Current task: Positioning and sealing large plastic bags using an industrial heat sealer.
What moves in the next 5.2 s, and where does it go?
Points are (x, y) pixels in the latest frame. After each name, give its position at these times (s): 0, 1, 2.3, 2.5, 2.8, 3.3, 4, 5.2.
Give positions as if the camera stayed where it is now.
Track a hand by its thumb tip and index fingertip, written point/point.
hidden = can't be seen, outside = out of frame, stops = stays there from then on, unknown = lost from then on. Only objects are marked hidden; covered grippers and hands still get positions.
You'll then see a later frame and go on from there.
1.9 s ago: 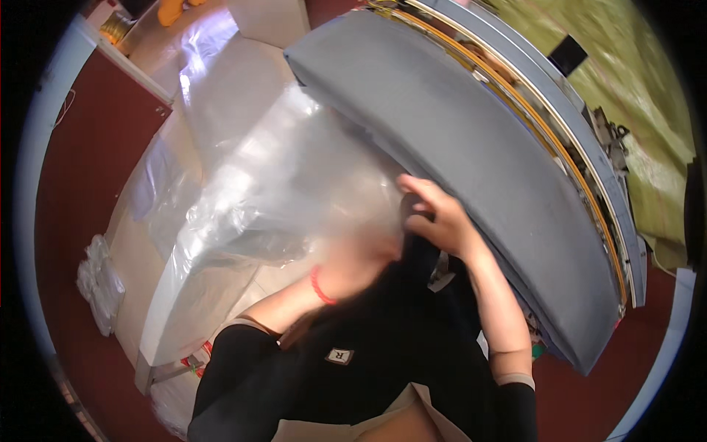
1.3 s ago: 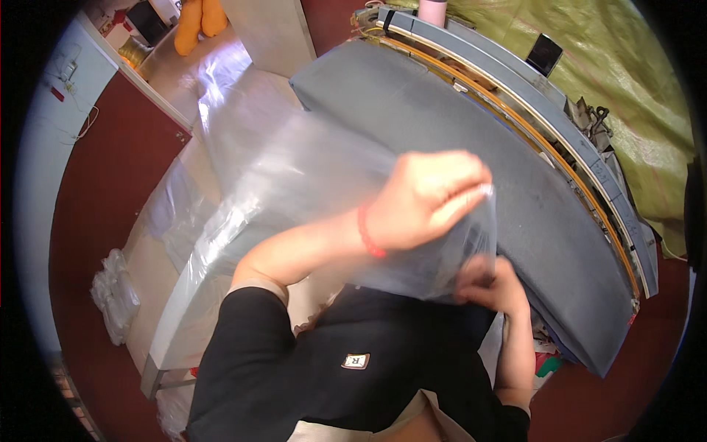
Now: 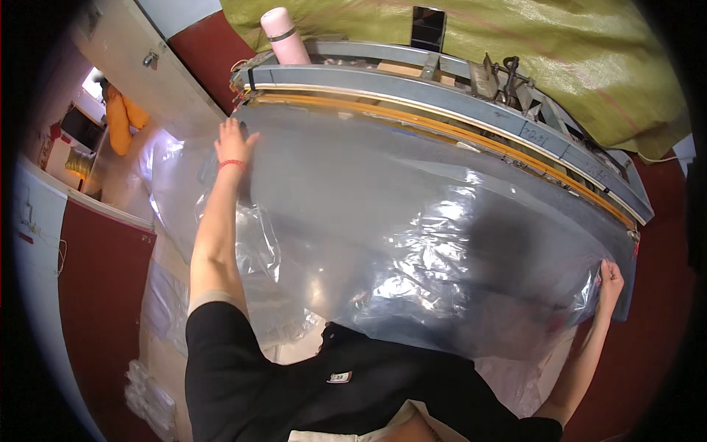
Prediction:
large clear plastic bag: (409, 238) (482, 234) (370, 232) (341, 242) (336, 247) (315, 254) (299, 250) (417, 279)
left hand: (257, 134)/(241, 119) (279, 128)/(266, 113) (215, 206)/(205, 194) (215, 259)/(208, 250) (218, 298)/(216, 291) (236, 303)/(237, 297) (204, 372)/(203, 372) (241, 95)/(244, 85)
right hand: (605, 262)/(603, 265) (623, 264)/(625, 270) (607, 267)/(596, 258) outside unknown

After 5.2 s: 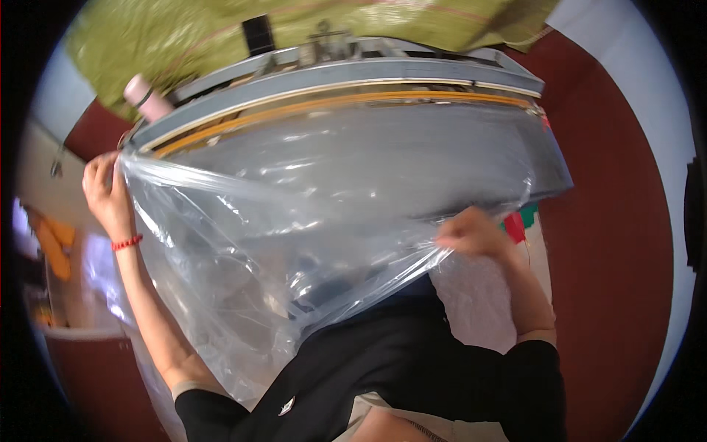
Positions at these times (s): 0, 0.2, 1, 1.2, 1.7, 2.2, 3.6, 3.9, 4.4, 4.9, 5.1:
large clear plastic bag: (298, 238) (367, 215) (392, 189) (395, 188) (397, 188) (301, 227) (300, 225) (315, 227) (349, 190) (353, 174) (356, 174)
left hand: (120, 162)/(119, 153) (189, 139)/(186, 135) (220, 171)/(221, 181) (222, 173)/(221, 183) (233, 172)/(232, 179) (135, 239)/(137, 237) (178, 187)/(174, 193) (186, 182)/(182, 182) (143, 176)/(146, 179) (141, 167)/(143, 172) (144, 168)/(148, 167)
right hand: (449, 241)/(448, 239) (564, 180)/(561, 179) (512, 148)/(524, 142) (510, 143)/(527, 141) (512, 135)/(517, 139) (561, 149)/(564, 150) (593, 159)/(591, 160) (604, 180)/(603, 179) (536, 114)/(536, 119) (533, 107)/(533, 113) (545, 109)/(540, 110)

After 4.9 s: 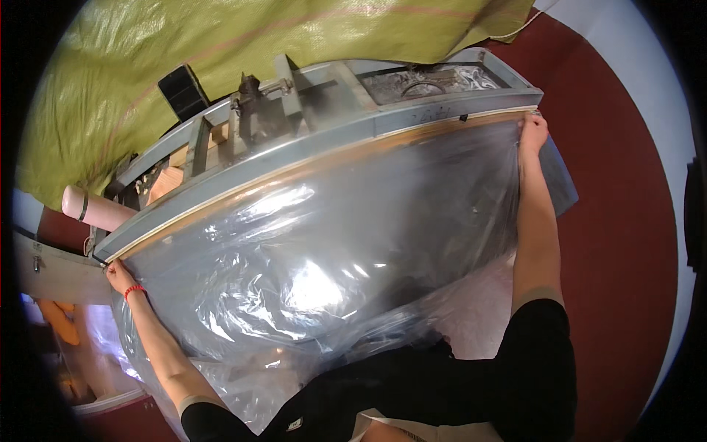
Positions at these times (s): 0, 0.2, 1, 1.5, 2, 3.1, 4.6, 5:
large clear plastic bag: (331, 249) (335, 256) (266, 335) (252, 389) (333, 353) (370, 272) (313, 326) (300, 303)
left hand: (115, 255)/(118, 259) (118, 257)/(121, 255) (139, 324)/(139, 323) (172, 379)/(173, 376) (191, 368)/(190, 368) (117, 281)/(113, 286) (136, 370)/(137, 368) (189, 305)/(174, 284)
right hand: (529, 113)/(528, 118) (544, 115)/(538, 116) (543, 112)/(542, 98) (213, 311)/(219, 305) (586, 162)/(581, 162) (564, 164)/(567, 165) (558, 150)/(559, 149) (560, 150)/(562, 152)

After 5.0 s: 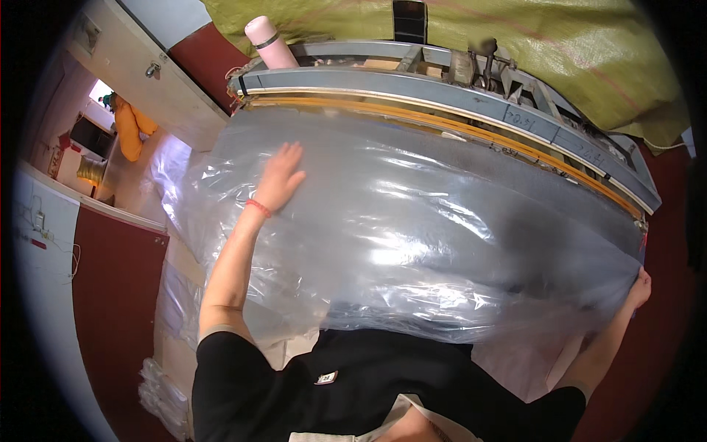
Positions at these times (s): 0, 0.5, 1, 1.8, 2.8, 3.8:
large clear plastic bag: (398, 238) (398, 229) (439, 226) (457, 213) (356, 267) (417, 235)
left hand: (302, 174)/(302, 150) (317, 131)/(303, 114) (288, 101)/(291, 104) (264, 102)/(264, 109) (272, 190)/(272, 185) (226, 120)/(219, 124)
right hand: (643, 267)/(643, 271) (647, 275)/(645, 276) (662, 274)/(658, 272) (642, 218)/(641, 220) (382, 157)/(380, 134) (651, 291)/(648, 297)

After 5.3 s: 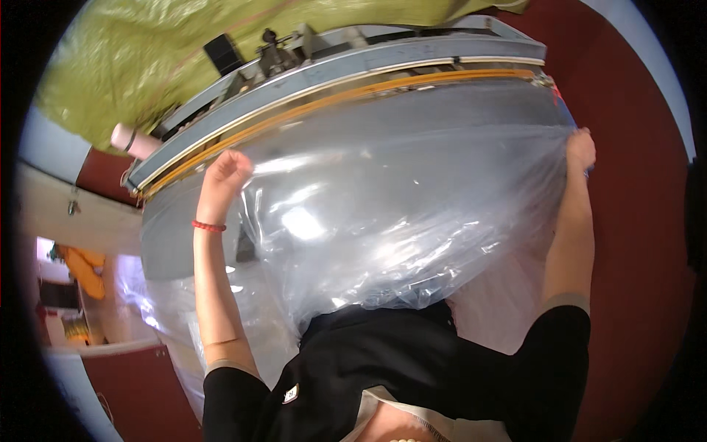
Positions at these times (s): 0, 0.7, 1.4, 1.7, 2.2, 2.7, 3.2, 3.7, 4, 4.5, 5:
large clear plastic bag: (376, 215) (352, 235) (353, 234) (355, 234) (357, 214) (342, 188) (342, 190) (318, 230) (287, 260) (258, 274) (273, 269)
left hand: (246, 166)/(245, 163) (272, 209)/(262, 189) (285, 233)/(278, 209) (269, 182)/(263, 177) (206, 168)/(213, 167) (185, 164)/(187, 171) (180, 162)/(192, 170) (233, 166)/(240, 171) (231, 192)/(236, 194) (226, 201)/(213, 211) (138, 297)/(139, 295)
right hand: (579, 131)/(582, 134) (581, 132)/(585, 136) (581, 133)/(585, 136) (590, 135)/(594, 140) (599, 105)/(594, 106) (508, 74)/(512, 80) (520, 77)/(522, 79) (574, 93)/(580, 87) (276, 181)/(256, 156) (234, 198)/(231, 194) (511, 88)/(512, 83)

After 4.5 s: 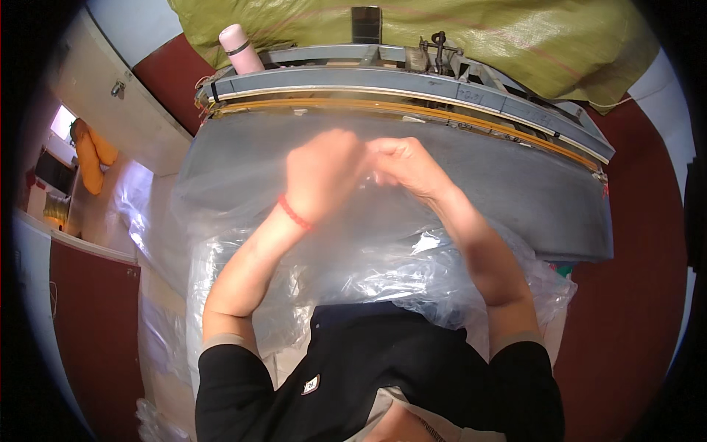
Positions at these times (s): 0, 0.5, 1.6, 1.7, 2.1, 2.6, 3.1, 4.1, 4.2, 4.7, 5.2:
large clear plastic bag: (359, 238) (345, 241) (455, 232) (455, 234) (470, 216) (434, 218) (387, 218) (373, 218) (374, 215) (385, 217) (428, 199)
left hand: (362, 155)/(348, 156) (152, 211)/(153, 209) (447, 144)/(448, 147) (526, 207)/(526, 209) (580, 240)/(576, 238) (482, 264)/(494, 249) (162, 187)/(163, 186) (284, 147)/(278, 145) (292, 130)/(286, 131) (302, 125)/(296, 124) (249, 112)/(250, 118)
right hand: (369, 156)/(361, 151) (576, 170)/(576, 166) (608, 208)/(606, 215) (608, 207)/(605, 213) (608, 208)/(605, 212) (606, 205)/(605, 208) (605, 204)/(605, 206) (609, 209)/(608, 213) (615, 215)/(613, 216) (629, 231)/(625, 229) (591, 169)/(589, 172)

